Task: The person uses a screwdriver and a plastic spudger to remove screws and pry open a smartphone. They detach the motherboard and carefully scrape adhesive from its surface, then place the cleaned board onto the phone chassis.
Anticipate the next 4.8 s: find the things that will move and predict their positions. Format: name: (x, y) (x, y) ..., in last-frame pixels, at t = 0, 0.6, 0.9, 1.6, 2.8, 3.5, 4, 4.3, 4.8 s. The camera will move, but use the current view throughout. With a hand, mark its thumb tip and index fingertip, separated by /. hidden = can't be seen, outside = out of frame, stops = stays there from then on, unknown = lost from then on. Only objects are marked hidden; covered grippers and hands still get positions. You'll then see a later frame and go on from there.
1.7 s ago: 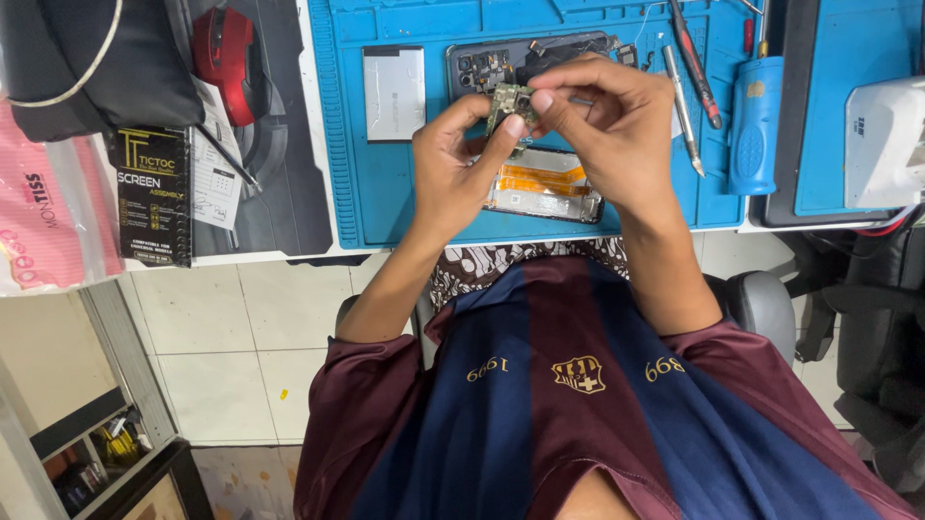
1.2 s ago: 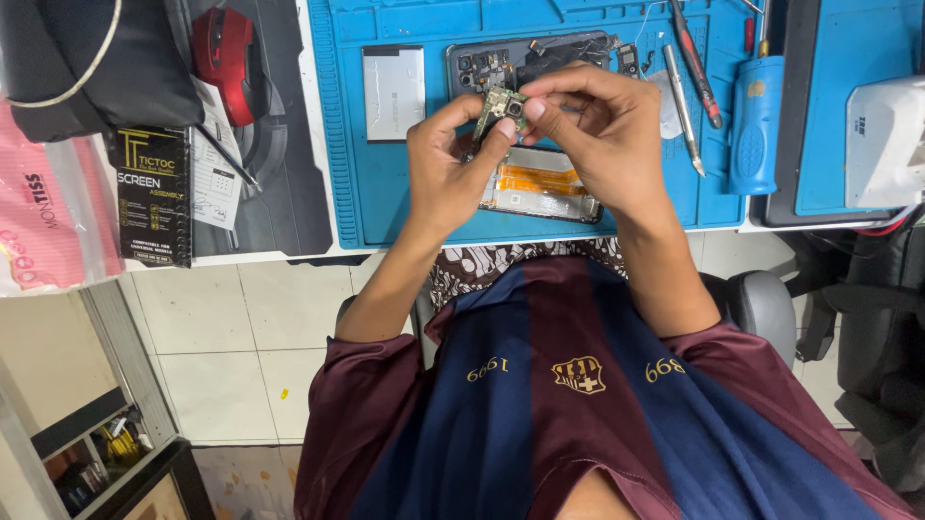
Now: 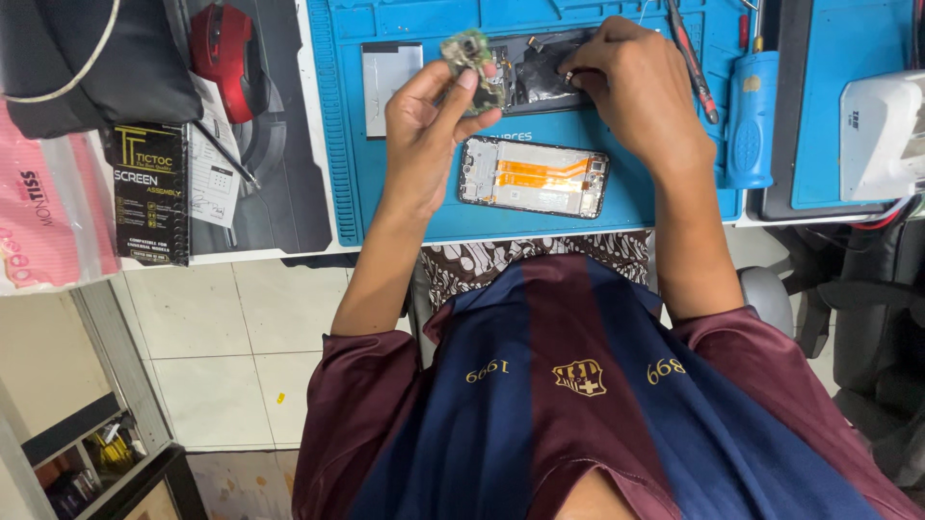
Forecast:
green phone motherboard: (476, 69) (505, 94) (522, 125) (538, 113) (534, 163) (542, 162) stops
left hand: (471, 76)/(485, 64) (500, 97)/(504, 73) (526, 126)/(529, 110) (535, 133)/(538, 95) (535, 140)/(544, 143) (536, 144)/(546, 144) (534, 139)/(543, 140) stops
right hand: (580, 78)/(571, 68) (574, 68)/(577, 60) (547, 115)/(542, 104) (553, 91)/(558, 77) (548, 144)/(546, 123) (563, 130)/(557, 113) (560, 117)/(554, 105) stops

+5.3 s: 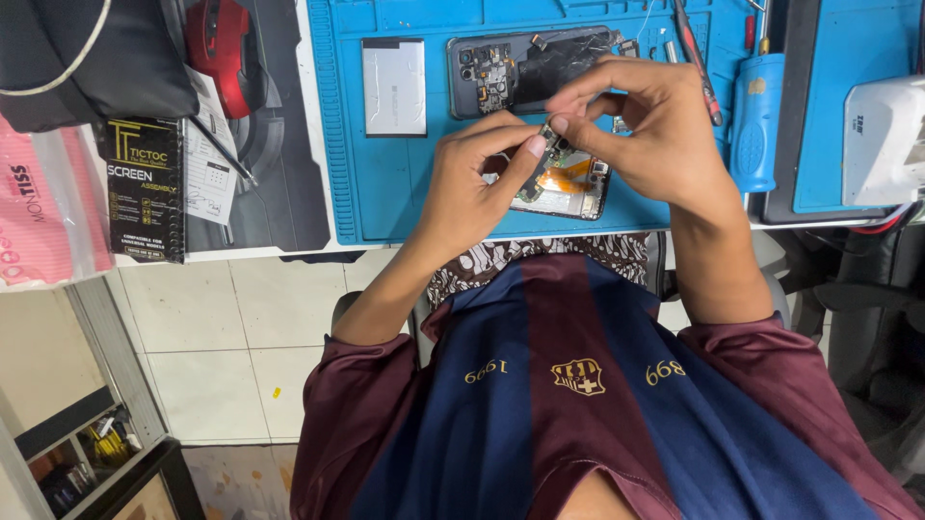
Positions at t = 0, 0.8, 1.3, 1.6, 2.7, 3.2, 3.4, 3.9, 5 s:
green phone motherboard: (541, 159) (540, 158) (538, 130) (522, 86) (459, 50) (474, 52) (482, 59) (511, 78) (540, 138)
small black camera module: (538, 42) (538, 42) (538, 42) (538, 42) (538, 42) (547, 47) (551, 48) (561, 53) (561, 125)
left hand: (541, 142)/(548, 134) (541, 141)/(548, 128) (525, 128)/(531, 108) (505, 101)/(507, 66) (457, 71)/(449, 48) (476, 75)/(464, 60) (483, 78)/(472, 59) (509, 104)/(500, 61) (533, 154)/(544, 147)
right hand: (557, 126)/(557, 103) (559, 123)/(551, 121) (562, 89)/(552, 89) (610, 49)/(588, 39) (578, 58)/(581, 41) (548, 41)/(550, 29) (548, 38)/(548, 24) (568, 54)/(564, 46) (574, 129)/(560, 130)

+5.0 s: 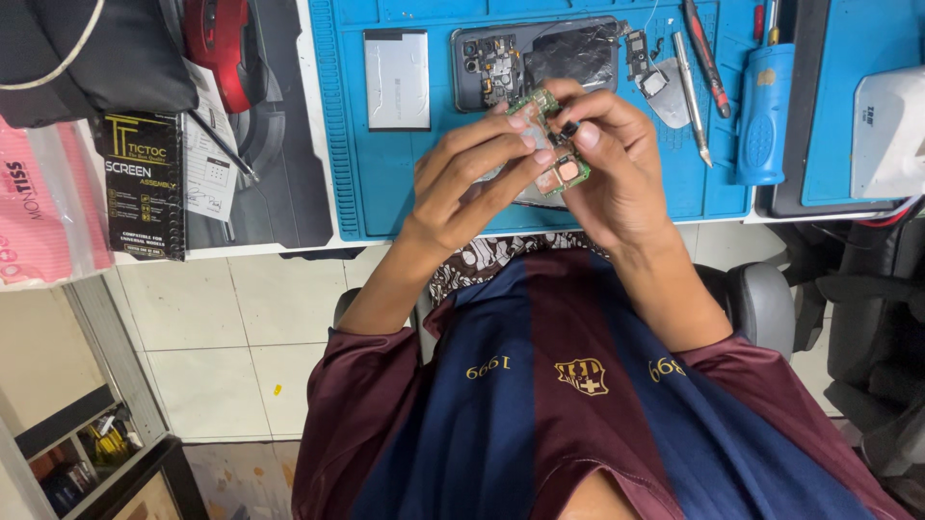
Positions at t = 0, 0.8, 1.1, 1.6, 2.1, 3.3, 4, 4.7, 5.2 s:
green phone motherboard: (548, 142) (546, 145) (545, 147) (542, 152) (539, 157) (520, 182) (518, 152) (540, 70) (582, 56)
small black camera module: (569, 129) (561, 131) (560, 133) (558, 141) (555, 148) (542, 178) hidden hidden hidden
left hand: (540, 157)/(553, 152) (540, 151)/(550, 145) (538, 146)/(556, 145) (536, 142)/(554, 147) (543, 155)/(550, 147) (537, 183)/(520, 161) (534, 153)/(525, 141) (554, 92)/(571, 76) (582, 82)/(600, 75)
right hand: (583, 132)/(568, 134) (580, 131)/(559, 126) (579, 132)/(557, 128) (580, 139)/(557, 134) (586, 147)/(565, 134) (544, 164)/(559, 135) (551, 153)/(567, 137) (655, 109)/(665, 62) (742, 46)/(778, 5)

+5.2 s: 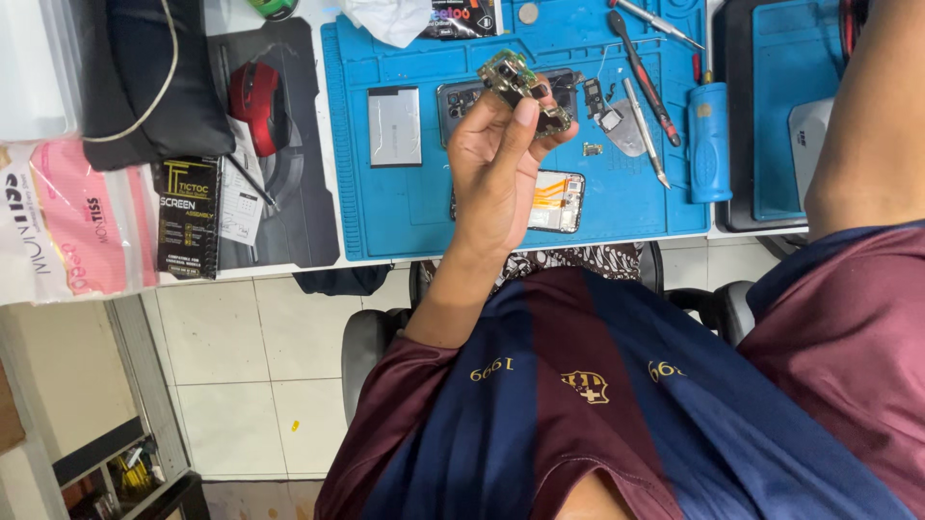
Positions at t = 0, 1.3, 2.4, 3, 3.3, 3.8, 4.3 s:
green phone motherboard: (523, 91) (593, 125) (579, 140) (579, 143) (580, 145) (580, 148) (598, 150)
small black camera module: hidden hidden (565, 168) (566, 173) (565, 173) (564, 179) (583, 155)
thin flat-bladed spudger: hidden (641, 153) (628, 154) (628, 156) (629, 154) (625, 157) (640, 101)
left hand: (526, 110)/(539, 104) (546, 128)/(622, 105) (551, 171)/(597, 129) (554, 175)/(600, 147) (555, 174)/(599, 148) (554, 181)/(598, 154) (565, 161)/(633, 128)
right hand: (641, 75)/(661, 44) (647, 180)/(647, 153) (633, 163)/(639, 155) (636, 153)/(637, 149) (640, 147)/(640, 148) (626, 154)/(629, 156) (668, 93)/(662, 92)

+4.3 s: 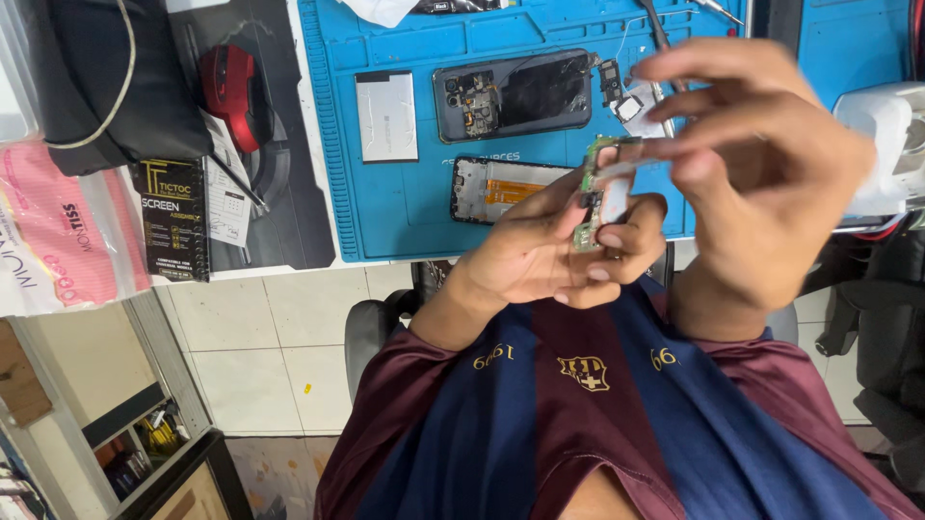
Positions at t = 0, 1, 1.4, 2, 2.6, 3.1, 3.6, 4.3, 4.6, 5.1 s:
green phone motherboard: (604, 194) (567, 164) (563, 172) (568, 176) (571, 153) (577, 147) (594, 137) (565, 151) (602, 149) (599, 149)
small black camera module: (587, 199) (570, 172) (563, 162) (568, 169) (563, 145) (568, 132) (580, 118) (562, 135) (602, 140) (597, 137)
thin flat-bladed spudger: (655, 157) (641, 131) (643, 156) (643, 194) (638, 175) (621, 188) (640, 174) (621, 182) (632, 185) (647, 172)
left hand: (564, 209)/(649, 165) (579, 168)/(581, 159) (577, 173)/(560, 158) (587, 185)/(562, 163) (567, 168)/(556, 157) (564, 153)/(575, 146) (537, 134)/(588, 133) (561, 153)/(560, 156) (598, 165)/(597, 149) (594, 160)/(594, 143)
right hand: (690, 158)/(685, 142) (676, 128)/(656, 116) (662, 167)/(662, 139) (642, 209)/(680, 188) (637, 191)/(679, 175) (610, 207)/(656, 191) (626, 197)/(671, 182) (616, 202)/(656, 186) (633, 208)/(672, 195) (644, 198)/(685, 184)

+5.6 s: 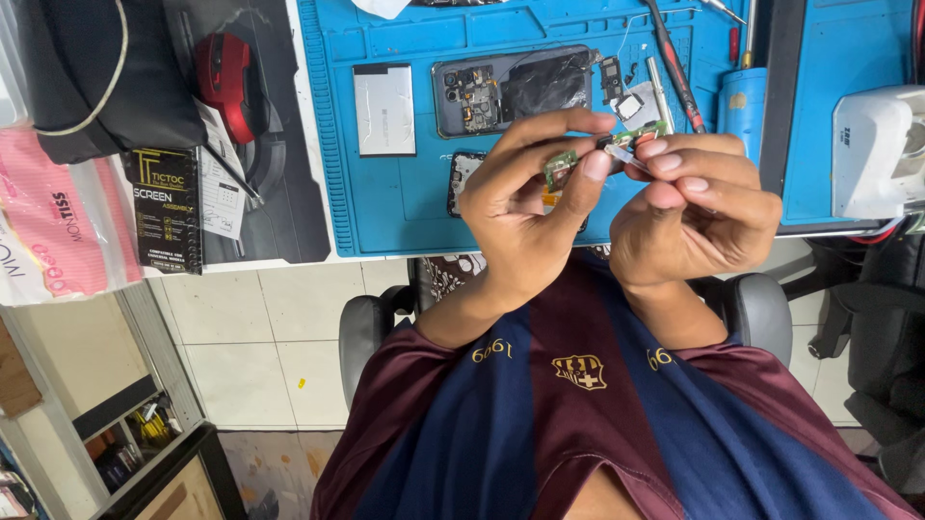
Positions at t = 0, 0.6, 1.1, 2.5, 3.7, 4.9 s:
green phone motherboard: (604, 153) (608, 156) (606, 153) (614, 155) (582, 180) (587, 182)
small black camera module: (604, 142) (607, 146) (605, 142) (614, 150) (582, 173) hidden
thin flat-bladed spudger: (656, 172) (664, 172) (679, 167) (706, 158) (661, 199) (662, 189)
left hand: (602, 161)/(597, 151) (606, 166)/(600, 153) (600, 159)/(598, 149) (615, 172)/(593, 118) (595, 194)/(578, 145) (599, 191)/(587, 154)
right hand: (654, 195)/(694, 183) (666, 193)/(703, 180) (687, 179)/(717, 166) (733, 150)/(740, 154) (663, 209)/(709, 192) (667, 185)/(705, 175)

